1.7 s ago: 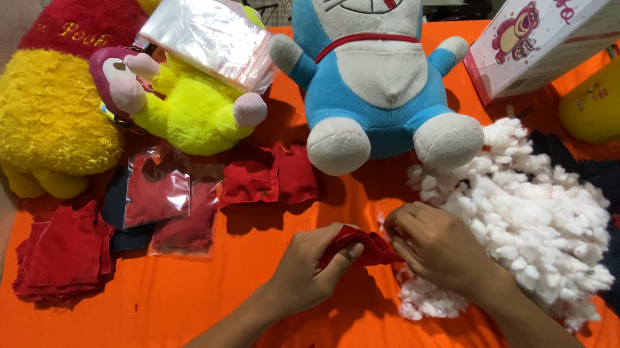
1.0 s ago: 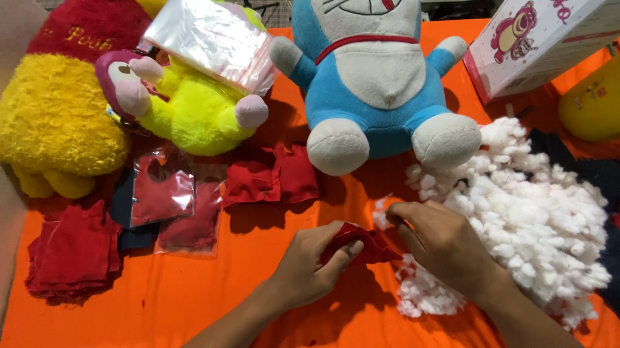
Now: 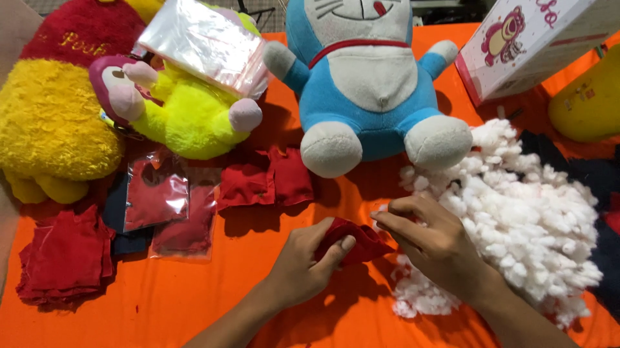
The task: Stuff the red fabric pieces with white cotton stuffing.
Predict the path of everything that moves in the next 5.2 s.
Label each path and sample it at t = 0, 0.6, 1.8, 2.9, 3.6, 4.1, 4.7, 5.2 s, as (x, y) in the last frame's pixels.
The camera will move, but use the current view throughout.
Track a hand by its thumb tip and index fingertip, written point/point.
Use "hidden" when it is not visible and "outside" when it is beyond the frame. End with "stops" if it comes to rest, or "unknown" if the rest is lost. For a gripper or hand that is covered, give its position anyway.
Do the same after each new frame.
white cotton tuft: (379, 216) (372, 229) (371, 235) hidden hidden hidden hidden hidden
left hand: (351, 238)/(350, 244) (358, 248)/(364, 236) (364, 262)/(367, 245) (365, 261)/(367, 240) stops
right hand: (381, 227)/(375, 212) (380, 251)/(375, 238) (373, 267)/(373, 252) (371, 264)/(370, 249) (403, 265)/(377, 254) (424, 254)/(406, 247) (397, 235)/(391, 218) (394, 235)/(389, 217)

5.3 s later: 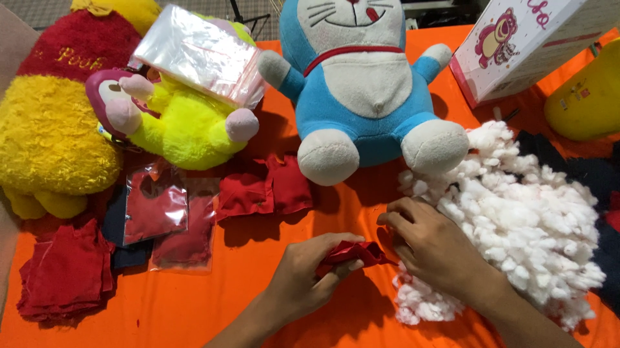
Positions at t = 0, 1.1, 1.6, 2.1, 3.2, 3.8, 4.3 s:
white cotton tuft: hidden hidden hidden (386, 220) (388, 204) (381, 198) (377, 218)
right hand: (390, 238)/(382, 222) (388, 231)/(380, 216) (401, 234)/(385, 224) (393, 233)/(393, 231) (402, 221)/(380, 212) (388, 228)/(378, 202) (393, 226)/(381, 209)

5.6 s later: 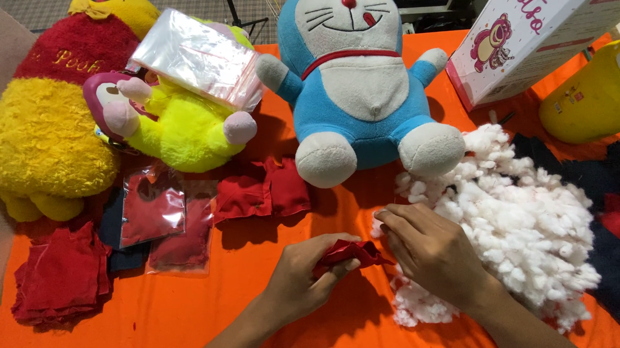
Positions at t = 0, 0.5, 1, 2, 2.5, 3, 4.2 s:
red fabric pouch: (350, 253) (349, 252) (350, 253) (353, 257) (353, 259) (355, 259) (334, 243)
left hand: (356, 263)/(357, 243) (359, 262)/(358, 243) (361, 263)/(359, 240) (361, 269)/(362, 244) (358, 263)/(361, 243) (343, 265)/(362, 249) (344, 245)/(344, 230)
right hand: (383, 231)/(378, 215) (385, 256)/(373, 247) (378, 257)/(376, 246) (370, 267)/(374, 254) (371, 273)/(371, 262) (397, 238)/(388, 232) (376, 232)/(367, 215)

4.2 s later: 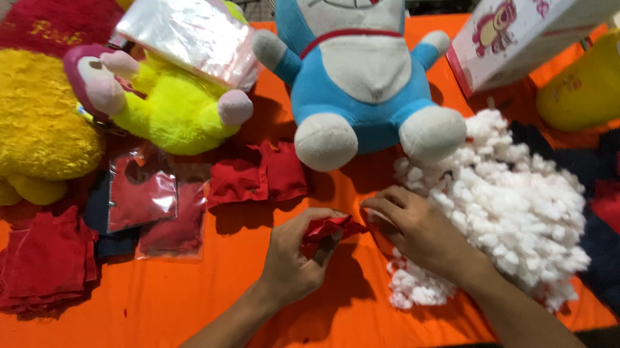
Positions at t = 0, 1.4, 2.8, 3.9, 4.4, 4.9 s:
red fabric pouch: (330, 230) (335, 231) (347, 242) (355, 261) (352, 235) (347, 236)
white cotton tuft: hidden hidden (362, 210) (374, 230) stops
left hand: (341, 233)/(341, 218) (340, 237)/(341, 227) (350, 249)/(351, 234) (351, 267)/(373, 246) (354, 245)/(358, 202) (341, 255)/(357, 217)
right hand: (372, 220)/(364, 203) (388, 227)/(375, 219) (376, 232)/(366, 211) (387, 237)/(382, 229) (398, 204)/(392, 190) (382, 240)/(375, 229)

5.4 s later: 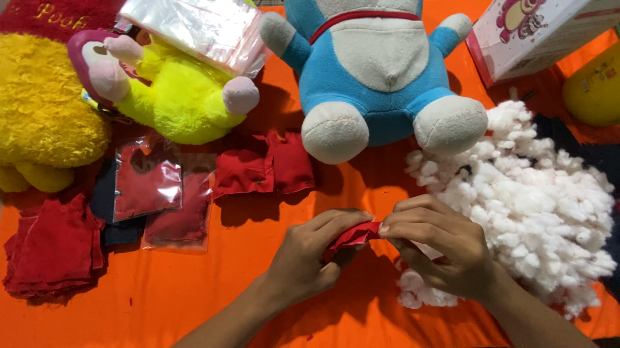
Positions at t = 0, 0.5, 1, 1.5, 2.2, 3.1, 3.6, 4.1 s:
white cotton tuft: hidden hidden hidden hidden (398, 210) (387, 221) (391, 204) (379, 206)
left hand: (348, 248)/(367, 217) (357, 247)/(367, 216) (359, 243)/(365, 214) (362, 247)/(370, 223) (359, 246)/(368, 222) stops
right hand: (390, 237)/(383, 232) (386, 241)/(377, 230) (375, 256)/(369, 232) (390, 215)/(370, 196) (407, 205)/(400, 187) (391, 224)/(384, 213) (401, 210)/(388, 198) (382, 219)/(384, 202)

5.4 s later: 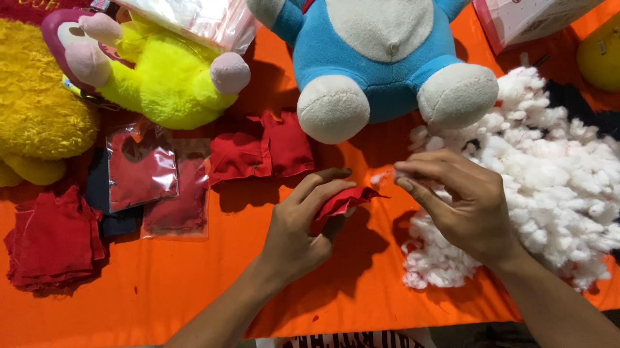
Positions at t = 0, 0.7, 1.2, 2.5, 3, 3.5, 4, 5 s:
red fabric pouch: (345, 202) (347, 211) (353, 219) (360, 222) (355, 214) (354, 209) (349, 214) (356, 218)
white cotton tuft: (382, 179) (371, 210) (377, 211) hidden hidden hidden hidden hidden
left hand: (350, 208)/(353, 185) (358, 221)/(359, 192) (367, 230)/(364, 197) (361, 232)/(365, 205) (364, 228)/(359, 203) (361, 226)/(357, 198) (360, 227)/(358, 200) (358, 230)/(364, 208)
right hand: (398, 185)/(397, 168) (372, 229)/(371, 205) (378, 226)/(382, 206) (385, 229)/(384, 217) (383, 206)/(372, 178) (392, 200)/(387, 183) (393, 218)/(386, 206) (378, 224)/(372, 214)

